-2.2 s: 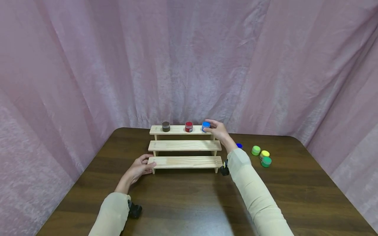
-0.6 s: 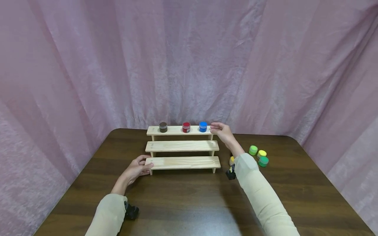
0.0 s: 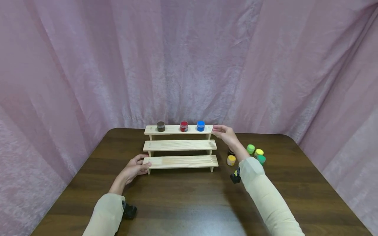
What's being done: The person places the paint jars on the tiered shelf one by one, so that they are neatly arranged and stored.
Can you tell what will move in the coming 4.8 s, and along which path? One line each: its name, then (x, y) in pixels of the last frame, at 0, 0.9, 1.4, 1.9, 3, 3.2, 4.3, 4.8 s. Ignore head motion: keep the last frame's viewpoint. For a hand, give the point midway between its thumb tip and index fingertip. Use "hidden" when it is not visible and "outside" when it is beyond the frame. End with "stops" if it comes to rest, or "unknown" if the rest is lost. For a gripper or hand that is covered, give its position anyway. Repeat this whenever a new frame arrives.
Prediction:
right hand: (211, 128) (220, 135) (228, 141) (233, 148) (232, 154) (231, 155) (229, 158) (229, 158)

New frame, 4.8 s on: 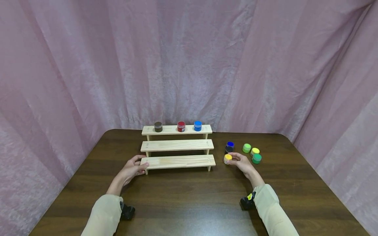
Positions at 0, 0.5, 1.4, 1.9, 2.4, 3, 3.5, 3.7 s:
golden yellow paint jar: (228, 159) (228, 158) (228, 155) (228, 148) (223, 143) (210, 141) (196, 140) (188, 142)
right hand: (225, 157) (226, 156) (226, 152) (225, 146) (220, 140) (207, 139) (193, 139) (186, 141)

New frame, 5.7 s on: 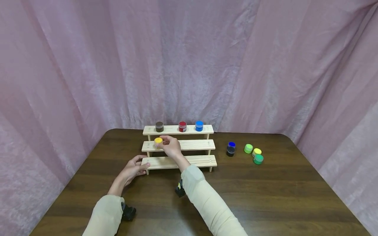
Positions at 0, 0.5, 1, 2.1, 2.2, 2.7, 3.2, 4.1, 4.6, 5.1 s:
right hand: (156, 140) (158, 138) (166, 137) (215, 142) (220, 142) (234, 145) (233, 147) (229, 151) stops

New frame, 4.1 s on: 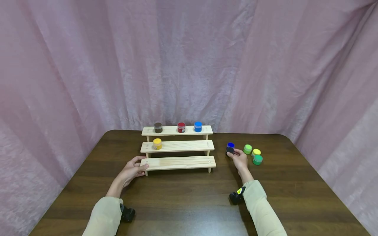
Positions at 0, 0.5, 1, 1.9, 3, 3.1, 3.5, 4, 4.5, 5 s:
black paint jar: (230, 151) (230, 151) (229, 152) (229, 149) (209, 136) (206, 137) (195, 140) (187, 142) (185, 143) (183, 143)
right hand: (228, 151) (228, 152) (229, 151) (229, 148) (208, 135) (205, 136) (193, 138) (186, 140) (184, 140) (182, 142)

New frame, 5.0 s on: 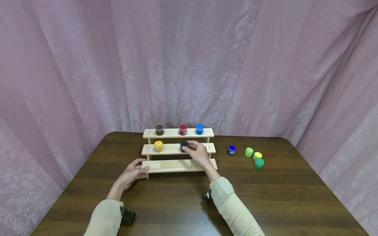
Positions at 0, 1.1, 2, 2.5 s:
right hand: (183, 144) (186, 144) (206, 140) (220, 139)

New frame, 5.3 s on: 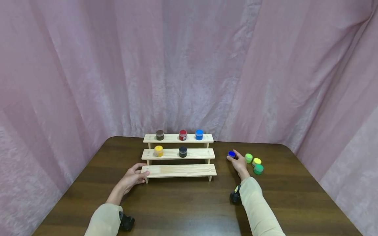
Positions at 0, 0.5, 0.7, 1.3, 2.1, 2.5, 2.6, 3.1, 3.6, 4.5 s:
dark blue paint jar: (232, 155) (234, 156) (234, 155) (236, 152) (235, 145) (234, 140) (234, 139) (229, 134) (221, 135) (208, 144)
right hand: (229, 153) (231, 153) (231, 153) (233, 150) (232, 142) (230, 137) (230, 136) (225, 132) (217, 133) (205, 142)

